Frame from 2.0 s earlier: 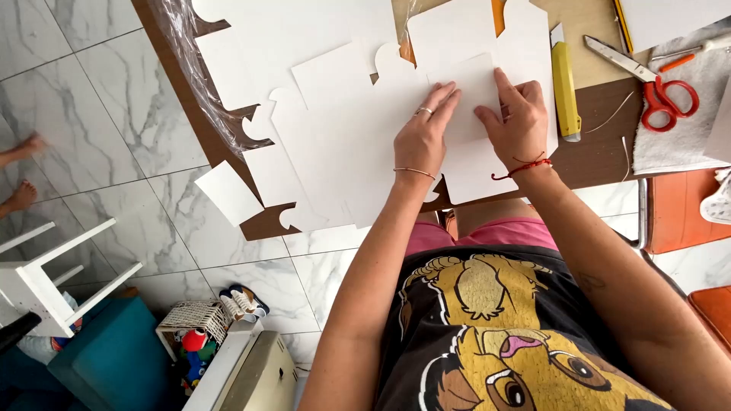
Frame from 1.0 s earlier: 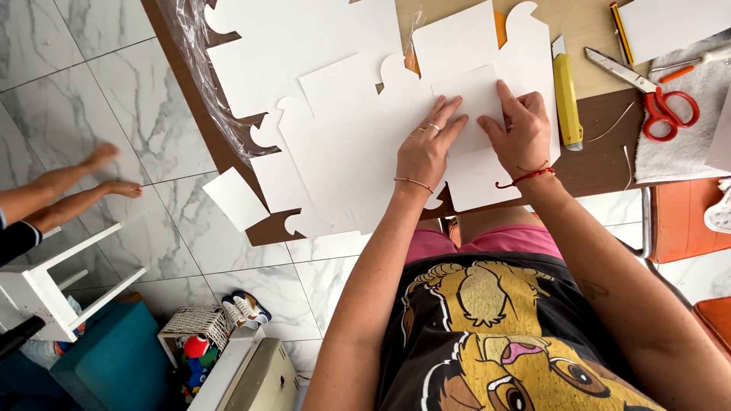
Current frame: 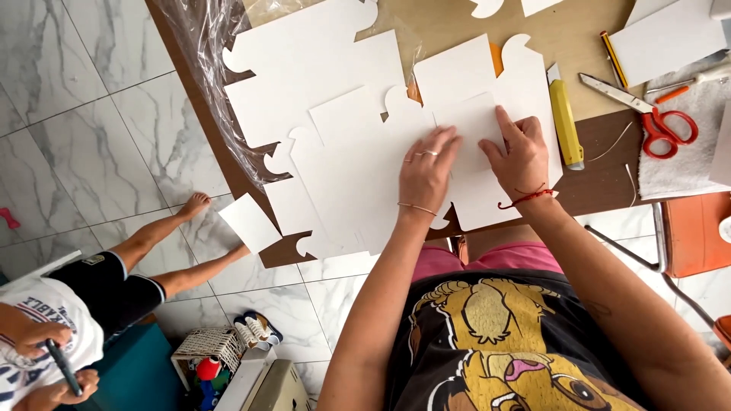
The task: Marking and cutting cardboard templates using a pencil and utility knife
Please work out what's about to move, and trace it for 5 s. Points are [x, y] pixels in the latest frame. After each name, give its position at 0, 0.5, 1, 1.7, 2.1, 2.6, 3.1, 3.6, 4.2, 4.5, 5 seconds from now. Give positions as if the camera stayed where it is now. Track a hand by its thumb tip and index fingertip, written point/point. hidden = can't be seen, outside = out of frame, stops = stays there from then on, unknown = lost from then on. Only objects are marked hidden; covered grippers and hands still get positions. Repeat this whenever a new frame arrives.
yellow and black pencil: [614, 60] [614, 60] [622, 13] [459, 101] [506, 86] [512, 98] [515, 140] [526, 167] [485, 183] stops
left hand: [451, 149]/[460, 140] [461, 150]/[478, 128] [483, 158]/[477, 130] [469, 161]/[477, 124] [463, 161]/[479, 126] [464, 161]/[487, 116] [465, 157]/[487, 115] [485, 164]/[488, 117] [454, 151]/[472, 124] stops
right hand: [485, 142]/[501, 108] [608, 76]/[620, 56] [620, 36]/[625, 38] [449, 114]/[449, 106] [498, 90]/[500, 84] [509, 98]/[505, 92] [511, 142]/[508, 137] [521, 168]/[519, 164] [478, 182]/[476, 177] [470, 181]/[468, 176] [476, 178]/[475, 173]

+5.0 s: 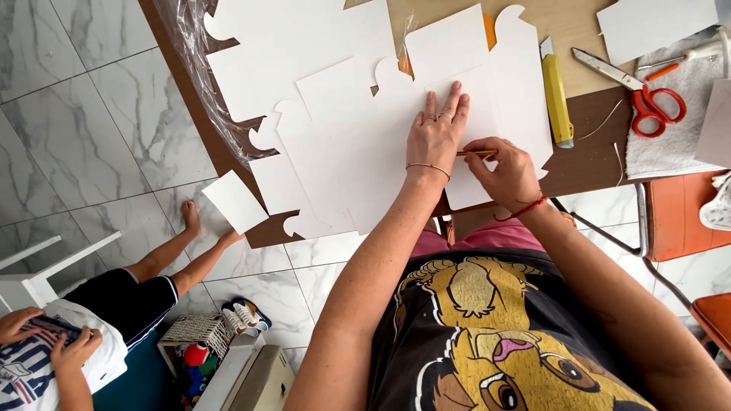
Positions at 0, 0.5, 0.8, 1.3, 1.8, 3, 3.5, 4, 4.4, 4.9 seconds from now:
small white square card: [463, 107] [463, 107] [463, 107] [463, 107] [463, 107] [468, 108] [338, 110] [306, 111] stops
yellow and black pencil: [477, 152] [524, 137] [505, 96] [435, 139] [435, 140] [618, 34] [596, 56] stops
yellow utility knife: [555, 97] [555, 97] [555, 97] [555, 97] [555, 97] [555, 97] [555, 97] [555, 97] [555, 97] [572, 82]
left hand: [444, 132]/[464, 99] [450, 129]/[464, 99] [467, 146]/[477, 105] [484, 151]/[479, 128] [485, 147]/[479, 128] [467, 137]/[431, 95] [337, 129]/[332, 145] [425, 143]/[424, 114] [433, 126]/[431, 87] [430, 125]/[429, 86]
right hand: [467, 153]/[466, 148] [516, 138]/[518, 133] [506, 101]/[506, 93] [437, 140]/[438, 133] [436, 142]/[434, 134] [607, 42]/[627, 40] [605, 98]/[624, 69] [615, 83]/[623, 70] [621, 79]/[625, 85] [572, 130]/[583, 100]

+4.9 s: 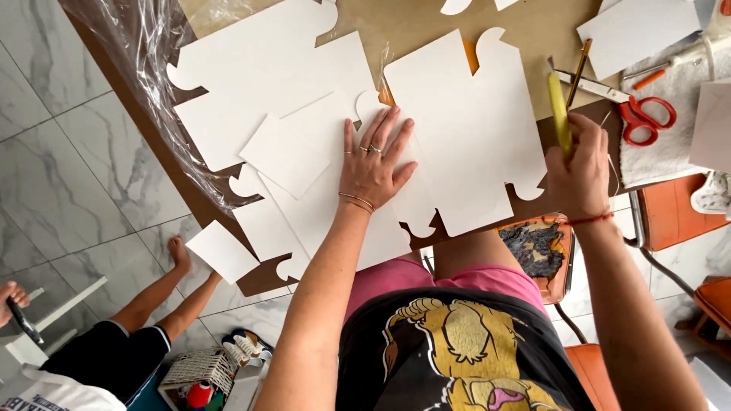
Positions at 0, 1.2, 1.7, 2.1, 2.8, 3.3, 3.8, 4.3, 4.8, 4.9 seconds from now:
yellow utility knife: [560, 111] [475, 108] [478, 122] [481, 136] [493, 168] [497, 181] [464, 172] [416, 133] stops
left hand: [415, 160]/[410, 122] [416, 152]/[411, 114] [416, 153]/[411, 114] [415, 153]/[409, 114] [414, 153]/[407, 114] [414, 154]/[407, 115] [414, 153]/[400, 110] stops
right hand: [563, 153]/[570, 122] [485, 141]/[481, 104] [488, 155]/[484, 120] [489, 169]/[487, 133] [501, 202]/[499, 167] [506, 213]/[504, 179] [472, 204]/[474, 165] [425, 165]/[425, 129] stops

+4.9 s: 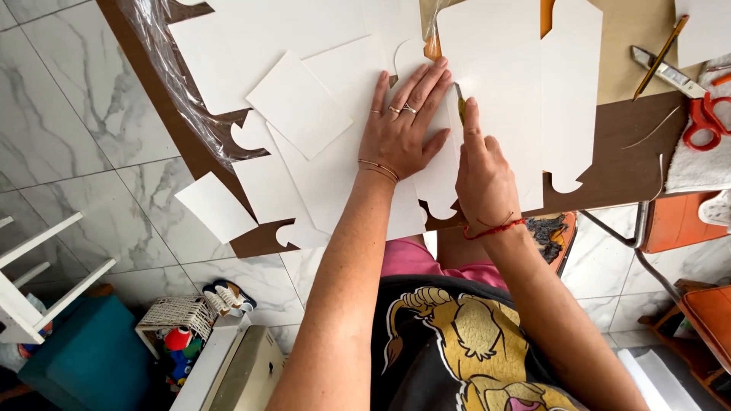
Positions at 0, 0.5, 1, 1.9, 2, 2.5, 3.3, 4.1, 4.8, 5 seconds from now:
large white die-cut cardboard box template: [434, 122] [434, 122] [434, 122] [434, 122] [434, 122] [434, 122] [431, 131] [448, 149] [475, 151] [465, 148]
small white square card: [298, 105] [298, 105] [298, 105] [298, 105] [298, 105] [298, 105] [288, 99] [286, 107] [232, 57] [232, 57]
yellow utility knife: [461, 108] [464, 130] [467, 149] [471, 175] [471, 178] [472, 188] [583, 189] [596, 196] [618, 151] [602, 135]
left hand: [451, 122]/[448, 74] [452, 124]/[447, 73] [454, 125]/[446, 75] [448, 128]/[446, 76] [447, 129]/[446, 76] [447, 128]/[447, 78] [350, 124]/[335, 79] [387, 108]/[369, 92] [394, 223]/[382, 220] [392, 219]/[366, 196]
right hand: [468, 149]/[472, 104] [477, 175]/[472, 129] [478, 193]/[474, 148] [489, 223]/[479, 174] [488, 225]/[479, 177] [491, 238]/[480, 188] [547, 205]/[558, 192] [556, 205]/[565, 206] [564, 162]/[585, 171] [571, 153]/[579, 146]

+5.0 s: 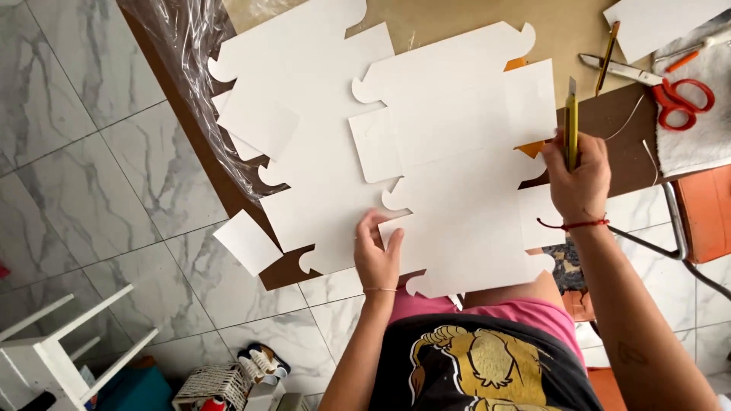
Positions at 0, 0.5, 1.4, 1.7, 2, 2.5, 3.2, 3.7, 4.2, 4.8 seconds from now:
large white die-cut cardboard box template: [457, 162] [463, 158] [463, 158] [463, 158] [463, 158] [463, 158] [463, 158] [463, 158] [458, 163] [510, 154]
yellow utility knife: [571, 128] [484, 111] [478, 111] [480, 117] [480, 125] [482, 143] [489, 167] [490, 169] [573, 153] [633, 135]
left hand: [399, 230]/[373, 212] [470, 151]/[467, 105] [453, 142]/[460, 109] [453, 145]/[461, 108] [454, 145]/[461, 108] [454, 141]/[461, 106] [456, 148]/[463, 108] [455, 147]/[466, 108] [370, 148]/[347, 134] [415, 144]/[390, 125]
right hand: [548, 148]/[554, 142] [489, 144]/[486, 109] [488, 146]/[486, 107] [490, 153]/[487, 115] [491, 162]/[488, 126] [491, 179]/[488, 145] [497, 204]/[494, 169] [499, 205]/[496, 172] [564, 176]/[559, 182] [622, 160]/[633, 168]

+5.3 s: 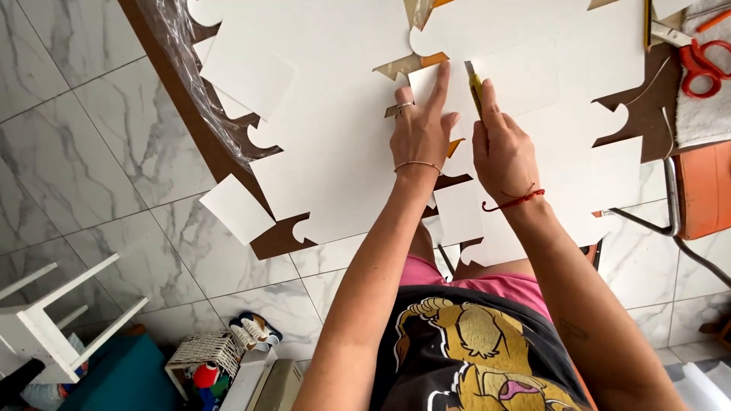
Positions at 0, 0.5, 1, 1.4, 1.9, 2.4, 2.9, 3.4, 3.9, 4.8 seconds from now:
large white die-cut cardboard box template: [529, 114] [529, 114] [529, 114] [529, 114] [529, 114] [529, 114] [529, 114] [529, 114] [541, 117] [517, 131]
yellow utility knife: [475, 87] [472, 85] [468, 85] [469, 94] [473, 118] [477, 136] [479, 144] [481, 147] [632, 119] [683, 108]
left hand: [450, 116]/[440, 66] [452, 115]/[440, 64] [454, 116]/[440, 63] [453, 113]/[439, 63] [456, 113]/[440, 63] [459, 113]/[440, 62] [457, 114]/[440, 62] [455, 115]/[441, 63] [452, 112]/[434, 136] [409, 133]/[422, 123]
right hand: [485, 124]/[489, 82] [483, 122]/[483, 82] [479, 123]/[477, 84] [478, 133]/[477, 93] [482, 155]/[482, 118] [486, 173]/[484, 137] [487, 180]/[486, 144] [488, 183]/[487, 147] [616, 145]/[626, 127] [556, 121]/[579, 98]

